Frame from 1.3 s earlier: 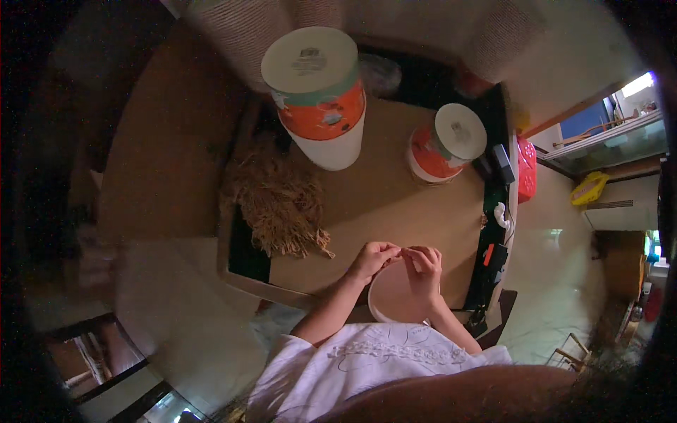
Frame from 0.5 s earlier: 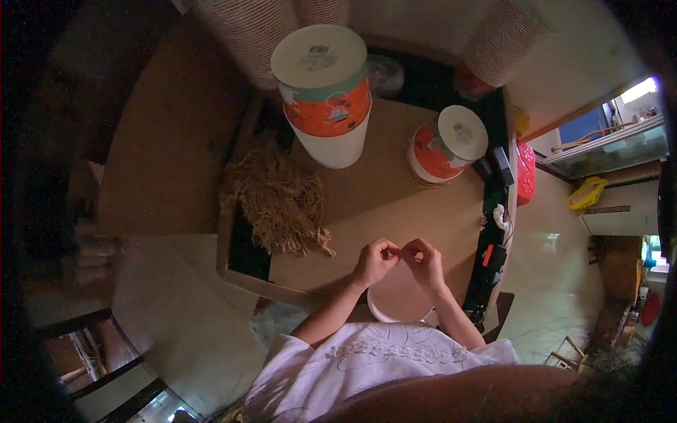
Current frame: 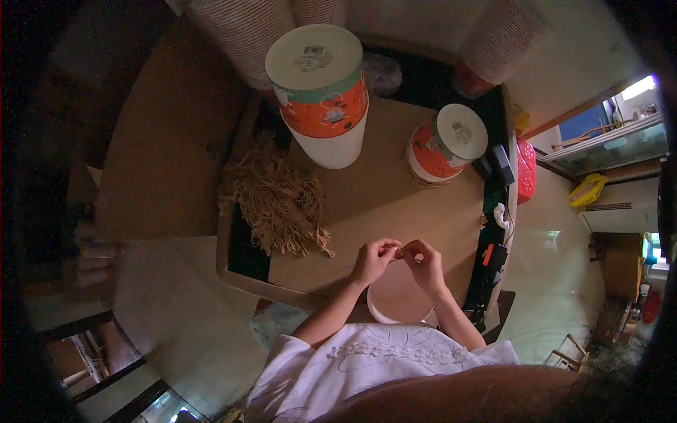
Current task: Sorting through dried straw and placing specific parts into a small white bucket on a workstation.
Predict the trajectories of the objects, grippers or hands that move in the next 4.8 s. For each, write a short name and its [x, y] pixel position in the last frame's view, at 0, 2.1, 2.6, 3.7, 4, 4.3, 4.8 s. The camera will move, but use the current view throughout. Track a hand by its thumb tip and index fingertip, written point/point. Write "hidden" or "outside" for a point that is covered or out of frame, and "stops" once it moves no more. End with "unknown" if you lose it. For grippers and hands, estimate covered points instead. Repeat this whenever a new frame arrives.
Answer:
right hand: [405, 251]/[406, 251] [405, 252]/[403, 250] [404, 250]/[406, 249] [387, 352]/[375, 346] [510, 319]/[494, 318] [483, 312]/[464, 298] [528, 363]/[523, 341]

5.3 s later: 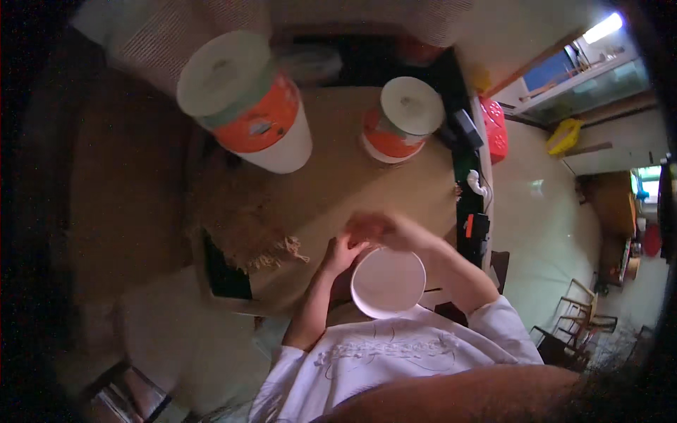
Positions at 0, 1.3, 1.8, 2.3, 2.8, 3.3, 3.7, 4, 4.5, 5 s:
white paper bucket: [388, 282] [386, 282] [385, 286] [384, 286] [383, 288] [370, 270] [356, 269] [341, 270] [340, 281] [359, 264]
piece of brown twine: hidden [378, 238] [379, 244] [374, 244] [378, 242] [398, 240] [395, 245] [384, 258] [411, 249] [452, 267]
left hand: [362, 243]/[362, 237] [369, 233]/[367, 232] [373, 240]/[374, 236] [375, 243]/[375, 238] [374, 240]/[373, 238] [327, 244]/[326, 240] [321, 272]/[317, 262] [303, 266]/[304, 252] [304, 270]/[309, 258] [338, 237]/[347, 227]
right hand: [364, 249]/[357, 249] [380, 238]/[379, 242] [383, 247]/[381, 251] [382, 246]/[381, 251] [382, 248]/[380, 252] [396, 239]/[397, 245] [418, 228]/[414, 232] [411, 245]/[405, 256] [444, 221]/[438, 224] [517, 235]/[506, 232]

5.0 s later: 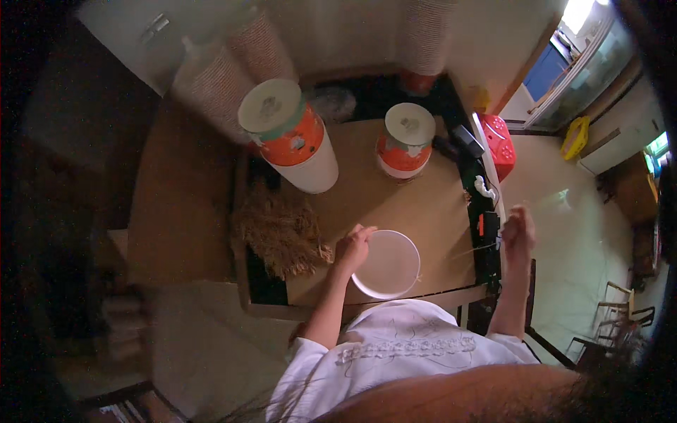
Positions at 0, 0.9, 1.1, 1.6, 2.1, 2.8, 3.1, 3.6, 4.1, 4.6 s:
white paper bucket: [386, 263] [393, 260] [393, 260] [393, 260] [393, 260] [394, 263] [400, 263] [418, 260] [414, 276] [413, 276]
piece of brown twine: [465, 253] [379, 272] [379, 274] [375, 263] [369, 259] [368, 249] [370, 251] [383, 244] [396, 237] [404, 234]
left hand: [366, 240]/[374, 231] [377, 270]/[379, 265] [379, 271]/[381, 269] [373, 266]/[375, 266] [361, 262]/[363, 259] [357, 254]/[362, 245] [364, 252]/[364, 249] [379, 245]/[382, 246] [392, 237]/[395, 236] [398, 241]/[398, 242]
right hand: [519, 214]/[508, 214] [389, 279]/[386, 279] [386, 282]/[384, 280] [381, 266]/[382, 270] [375, 261]/[376, 266] [371, 253]/[371, 253] [375, 252]/[375, 253] [375, 270]/[373, 264] [396, 241]/[401, 241] [408, 217]/[409, 224]

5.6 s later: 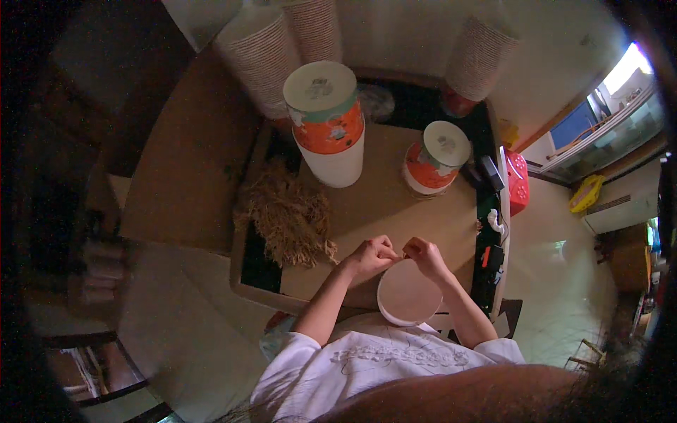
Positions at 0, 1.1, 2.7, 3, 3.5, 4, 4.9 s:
left hand: [393, 261]/[395, 259] [396, 250]/[398, 255] [387, 252]/[388, 250] [388, 251]/[389, 250] [384, 249]/[386, 248] stops
right hand: [408, 249]/[407, 250] [407, 255]/[406, 253] [398, 256]/[399, 254] stops

